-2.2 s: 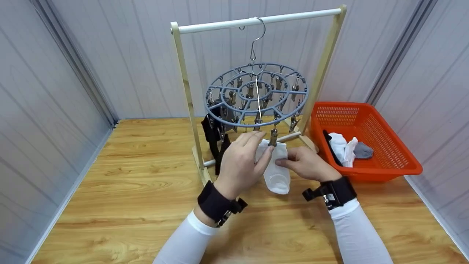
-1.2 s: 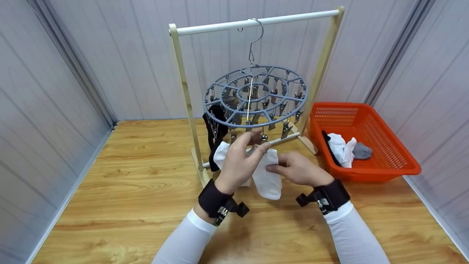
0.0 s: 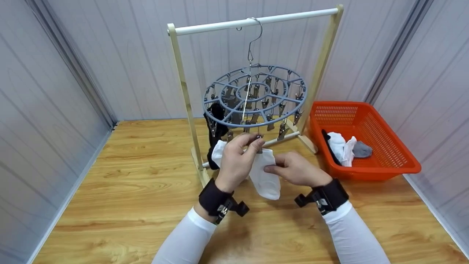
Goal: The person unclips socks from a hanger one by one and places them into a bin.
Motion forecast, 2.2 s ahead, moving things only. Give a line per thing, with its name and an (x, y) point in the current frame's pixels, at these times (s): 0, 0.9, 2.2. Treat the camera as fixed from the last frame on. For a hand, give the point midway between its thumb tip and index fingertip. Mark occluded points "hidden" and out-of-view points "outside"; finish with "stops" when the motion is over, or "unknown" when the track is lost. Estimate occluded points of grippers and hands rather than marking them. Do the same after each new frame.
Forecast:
white ankle sock: (265, 175) (268, 173) (292, 161)
right hand: (261, 169) (266, 170) (290, 153)

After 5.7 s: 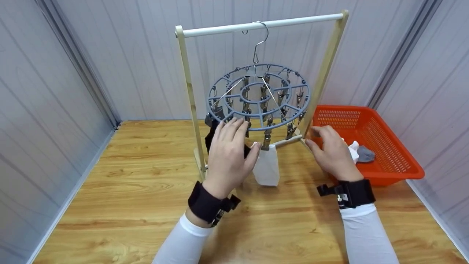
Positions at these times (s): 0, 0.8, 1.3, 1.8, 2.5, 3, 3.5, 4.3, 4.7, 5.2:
white ankle sock: (267, 166) (274, 161) (279, 167) (281, 171) (276, 177) (274, 179) (274, 179) (276, 178) (279, 177) (288, 171)
left hand: (251, 130) (262, 136) (269, 140) (269, 143) (268, 139) (267, 140) (267, 141) (264, 141) stops
right hand: (306, 134) (275, 154) (273, 160) (276, 167) (272, 174) (269, 175) (268, 174) (271, 172) (273, 173) (285, 169)

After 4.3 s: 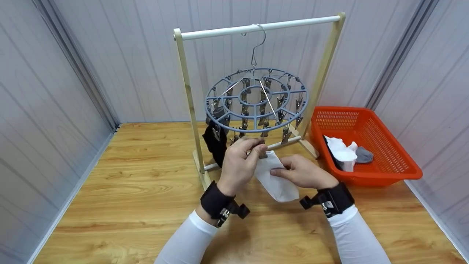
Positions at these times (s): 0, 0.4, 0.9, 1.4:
white ankle sock: (275, 179) (277, 178) (286, 172) (299, 168)
right hand: (270, 173) (272, 174) (283, 170) (300, 163)

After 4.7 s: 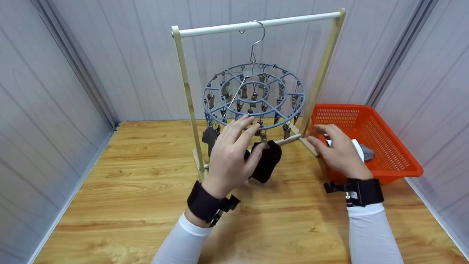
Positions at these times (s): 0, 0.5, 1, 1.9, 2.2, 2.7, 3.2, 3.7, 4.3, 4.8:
black ankle sock: (267, 161) (268, 162) (269, 159) (275, 167) (273, 170) (271, 172) (269, 172) (269, 171) (271, 171) (276, 171)
left hand: (258, 133) (257, 134) (261, 137) (266, 144) (263, 141) (262, 137) (262, 139) stops
right hand: (308, 132) (277, 150) (268, 156) (270, 165) (269, 167) (265, 170) (265, 170) (266, 169) (271, 170) (276, 170)

